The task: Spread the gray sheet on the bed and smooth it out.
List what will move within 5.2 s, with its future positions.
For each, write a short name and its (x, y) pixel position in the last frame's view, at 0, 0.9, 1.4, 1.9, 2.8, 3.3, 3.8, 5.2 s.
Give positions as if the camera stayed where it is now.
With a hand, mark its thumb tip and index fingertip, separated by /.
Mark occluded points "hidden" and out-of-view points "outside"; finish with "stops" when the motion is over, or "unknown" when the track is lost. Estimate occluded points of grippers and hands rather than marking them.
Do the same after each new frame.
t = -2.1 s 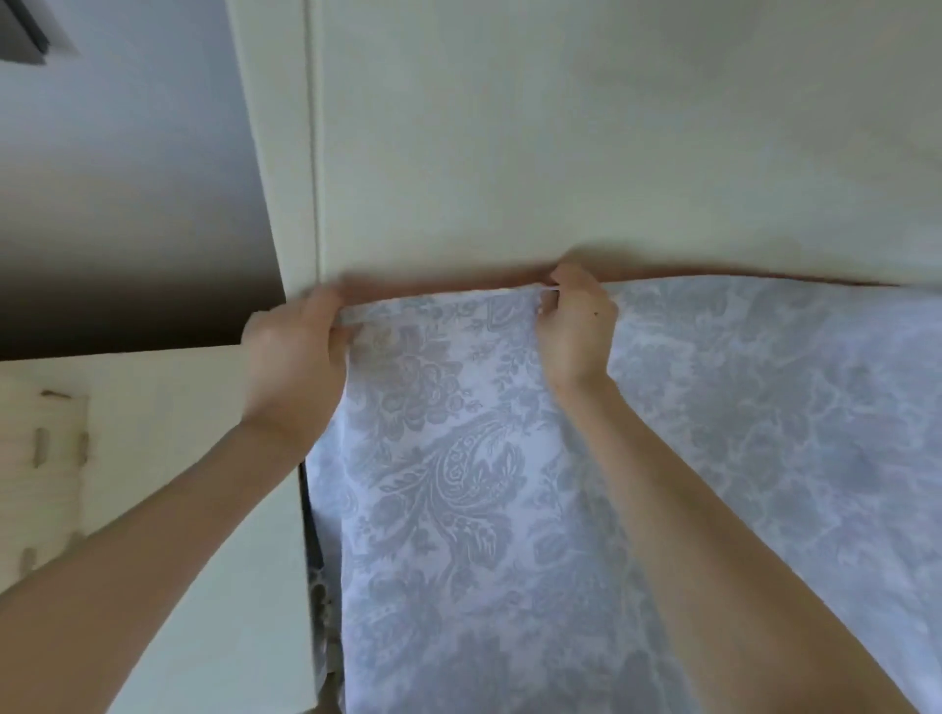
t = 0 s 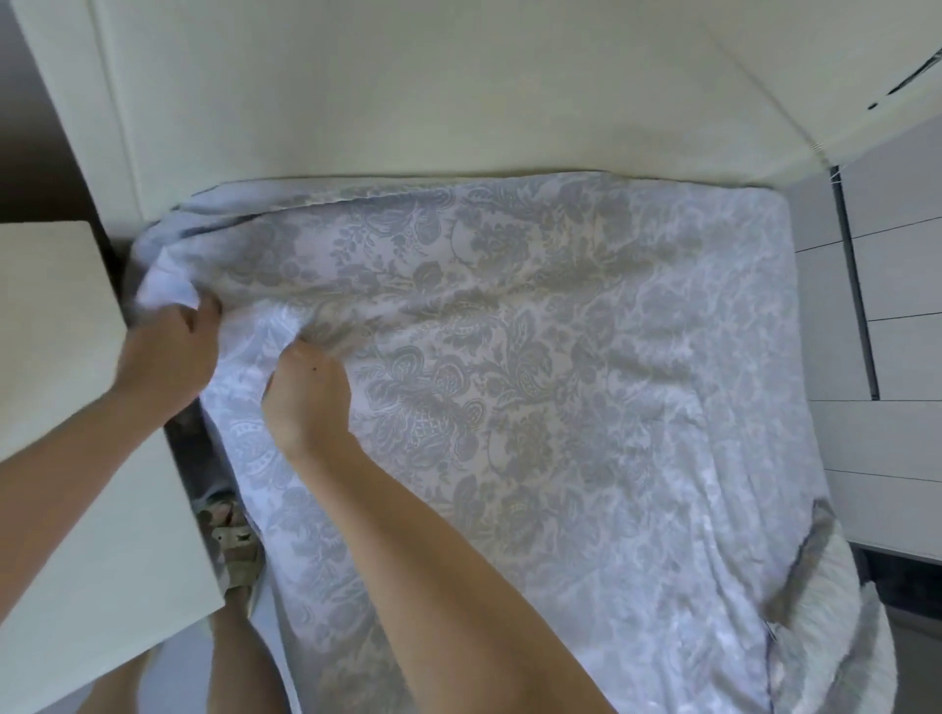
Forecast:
gray floral bed sheet: (530, 427) (511, 429) (417, 402) (376, 393) (366, 370) (393, 354) (378, 376) (354, 355)
left hand: (210, 292)/(205, 345) (153, 361)/(158, 385) (215, 328)/(229, 349) (213, 316)/(246, 324) (280, 339)/(309, 346) (291, 259)/(332, 283) (184, 276)/(240, 290) (235, 290)/(244, 323)
right hand: (291, 377)/(287, 390) (302, 508)/(307, 532) (222, 285)/(235, 277) (214, 299)/(231, 276) (219, 324)/(291, 283) (231, 301)/(324, 296) (151, 277)/(219, 285) (257, 211)/(266, 136)

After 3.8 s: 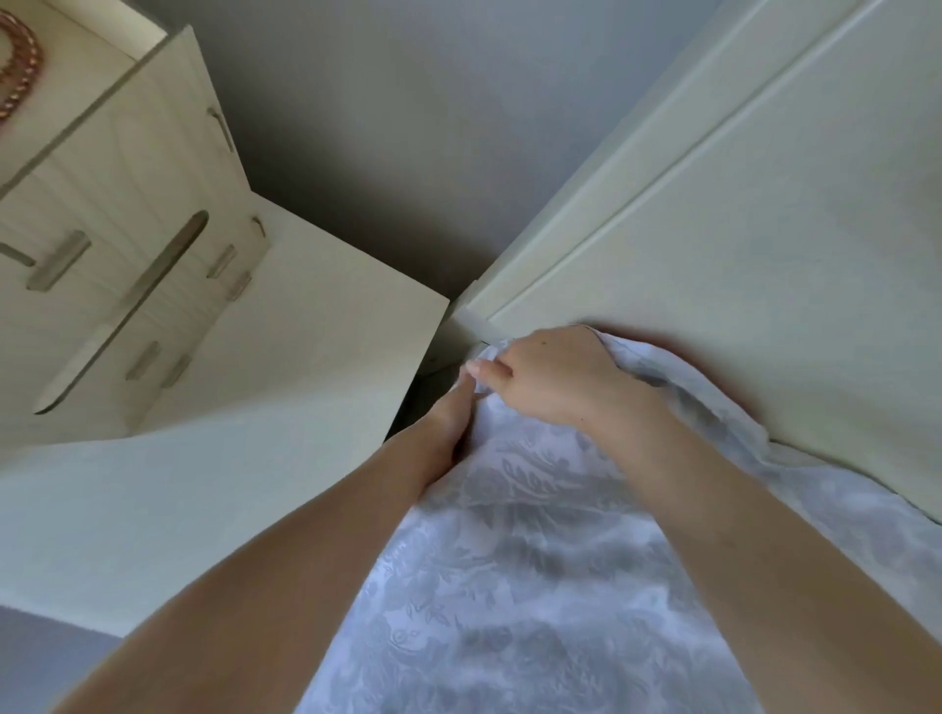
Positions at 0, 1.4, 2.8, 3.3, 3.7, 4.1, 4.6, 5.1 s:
gray floral bed sheet: (574, 574) (596, 555) (611, 514) (565, 558) (562, 571) (559, 579) (534, 570) (549, 575)
left hand: (476, 369)/(505, 404) (517, 408)/(505, 439) (526, 467)/(521, 433) (467, 407)/(485, 431) (439, 431)/(447, 455) (441, 434)/(453, 465) (455, 416)/(481, 464) (406, 472)/(430, 498)
right hand: (473, 362)/(504, 395) (622, 374)/(667, 323) (484, 377)/(549, 420) (483, 359)/(510, 400) (590, 408)/(596, 368) (535, 345)/(539, 370) (546, 350)/(544, 353) (507, 379)/(517, 386)

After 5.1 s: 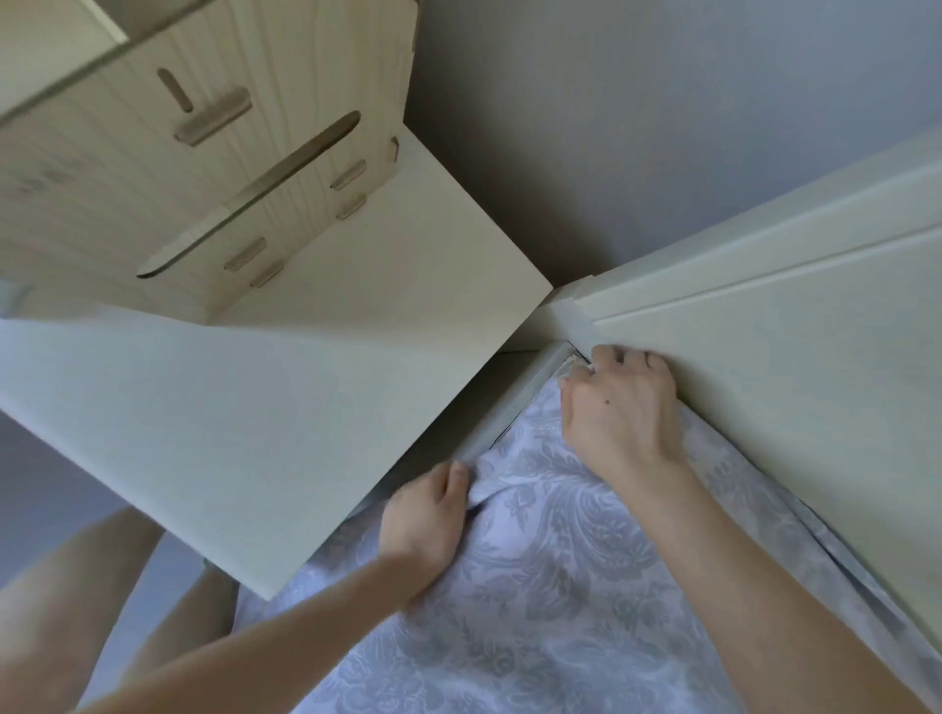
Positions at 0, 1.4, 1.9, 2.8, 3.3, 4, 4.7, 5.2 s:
gray floral bed sheet: (559, 604) (537, 632) outside outside stops
left hand: (455, 452)/(468, 485) (496, 453)/(507, 447) (554, 582)/(595, 575) outside unknown
right hand: (589, 393)/(598, 403) (545, 383)/(546, 417) (444, 666)/(458, 624) outside unknown

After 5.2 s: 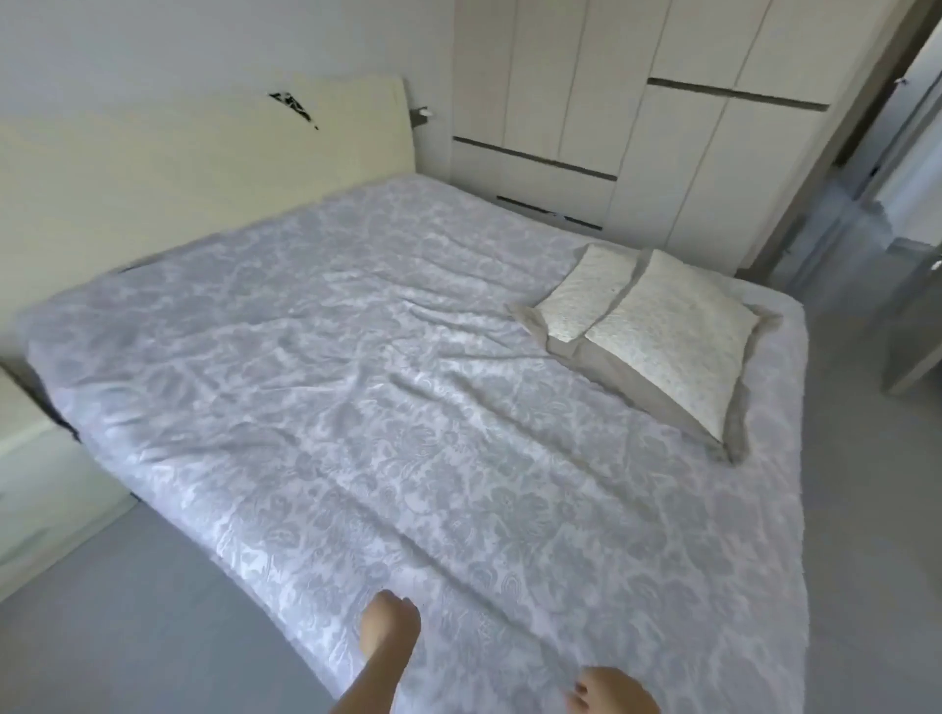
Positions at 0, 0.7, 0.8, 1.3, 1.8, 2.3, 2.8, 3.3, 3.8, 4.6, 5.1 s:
gray floral bed sheet: (412, 383) (443, 460) (433, 455) (432, 462) (404, 394) stops
left hand: (395, 604)/(400, 613) outside outside outside (483, 664)/(472, 653) (864, 520)/(831, 511) (940, 470)/(937, 479) (874, 358)/(863, 364) (802, 287)/(807, 292) (723, 265)/(713, 273) (727, 258)/(728, 262)
right hand: (555, 671)/(549, 678) outside outside outside (620, 665)/(651, 703) outside outside outside (890, 266)/(915, 265) (766, 256)/(779, 253) (740, 246)/(742, 252)

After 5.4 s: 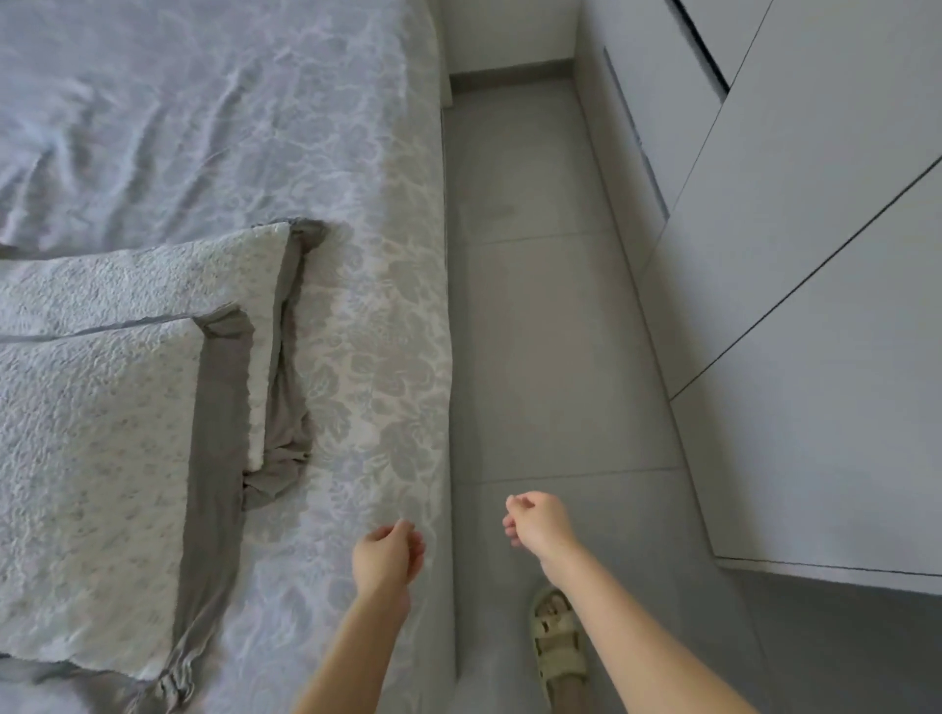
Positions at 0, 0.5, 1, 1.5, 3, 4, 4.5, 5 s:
gray floral bed sheet: (265, 191) (336, 302) (357, 367) (368, 356) (358, 277) (279, 125) (275, 154) (286, 181)
left hand: (408, 528)/(415, 531) (399, 383)/(400, 382) (479, 451)/(507, 462) (471, 425)/(495, 420) (478, 388)/(494, 409) (449, 193)/(435, 204) (384, 179)/(386, 199) (414, 200)/(413, 211)
right hand: (509, 500)/(506, 517) (446, 426)/(449, 442) (494, 427)/(483, 418) (506, 395)/(508, 399) (501, 304)/(520, 305) (450, 175)/(440, 170) (414, 173)/(409, 185) (431, 154)/(414, 164)

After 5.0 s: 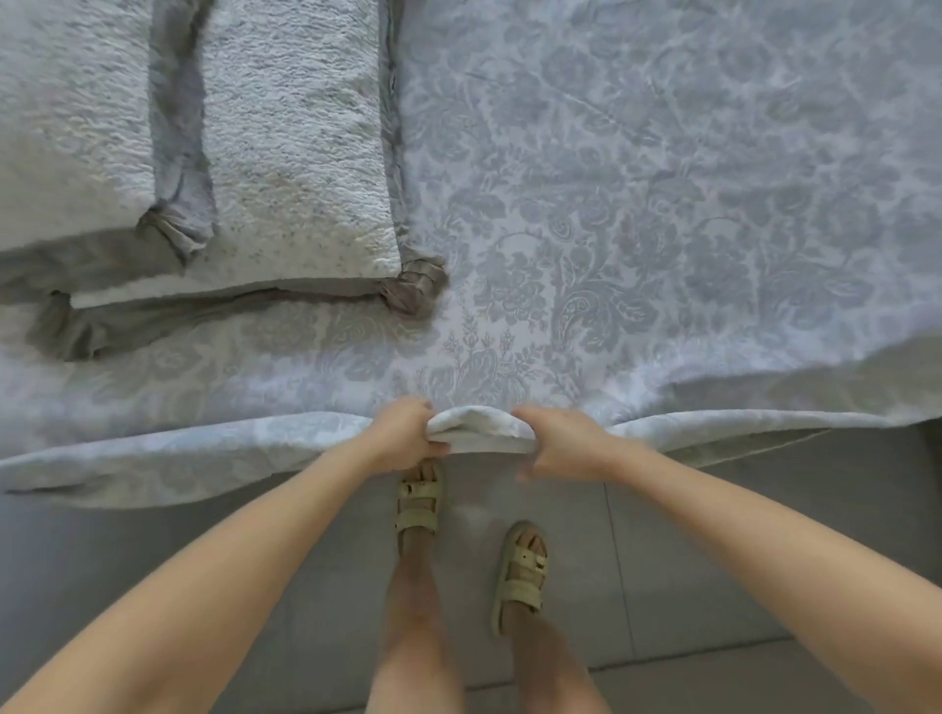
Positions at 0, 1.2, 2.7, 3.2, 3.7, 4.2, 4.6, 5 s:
gray floral bed sheet: (545, 221) (561, 181) (651, 61) (844, 104) (924, 125) (918, 164) outside outside
left hand: (449, 442)/(431, 442) (455, 438)/(442, 477) (620, 212)/(602, 181) (873, 164)/(858, 142) outside (851, 380)/(887, 327) outside outside
right hand: (513, 472)/(513, 436) (498, 446)/(496, 454) (731, 184)/(753, 171) outside outside outside outside outside

